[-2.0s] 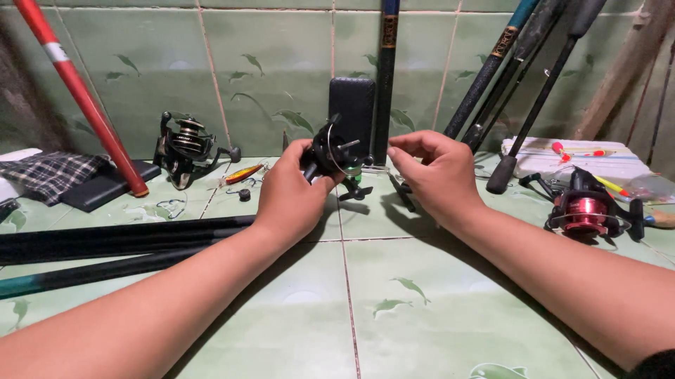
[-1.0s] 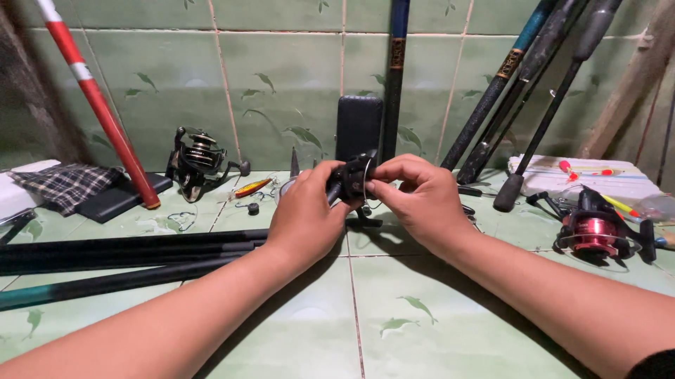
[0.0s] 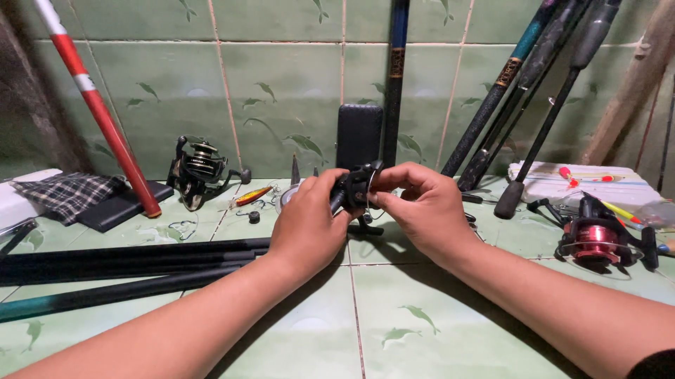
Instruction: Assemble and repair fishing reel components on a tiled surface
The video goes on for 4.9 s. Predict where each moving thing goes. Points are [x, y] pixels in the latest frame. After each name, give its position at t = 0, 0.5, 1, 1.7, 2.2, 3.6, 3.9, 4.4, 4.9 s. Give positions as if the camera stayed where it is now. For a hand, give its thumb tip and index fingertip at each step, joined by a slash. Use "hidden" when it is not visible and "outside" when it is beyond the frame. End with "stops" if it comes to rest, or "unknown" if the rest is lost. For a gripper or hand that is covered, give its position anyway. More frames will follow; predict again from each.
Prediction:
left hand: [351, 212]/[346, 173] [345, 213]/[346, 172] [357, 217]/[350, 179] [365, 219]/[354, 182] stops
right hand: [370, 195]/[367, 178] [375, 194]/[374, 186] [381, 194]/[375, 181] [375, 189]/[373, 173] [376, 185]/[373, 168] [374, 188]/[374, 171] [374, 188]/[376, 166] [375, 186]/[373, 170] [374, 189]/[377, 163]

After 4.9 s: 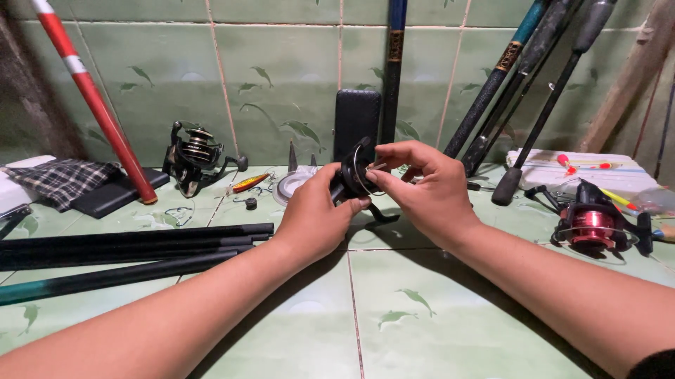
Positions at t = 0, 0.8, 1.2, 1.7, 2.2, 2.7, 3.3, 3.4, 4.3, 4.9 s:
left hand: [364, 202]/[351, 172] [365, 204]/[353, 170] [365, 204]/[354, 171] [367, 204]/[356, 171] [373, 199]/[358, 169] [374, 188]/[367, 178] [372, 189]/[365, 179] [374, 189]/[367, 180] [372, 192]/[364, 167] [370, 192]/[363, 163]

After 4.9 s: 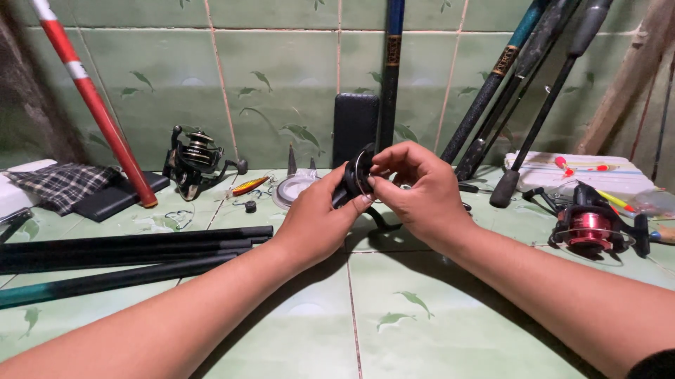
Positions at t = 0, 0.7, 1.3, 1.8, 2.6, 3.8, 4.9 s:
left hand: [369, 196]/[361, 167] [370, 197]/[359, 166] [371, 198]/[362, 168] [371, 199]/[365, 171] [371, 195]/[363, 174] [361, 193]/[358, 168] [347, 185]/[358, 168]

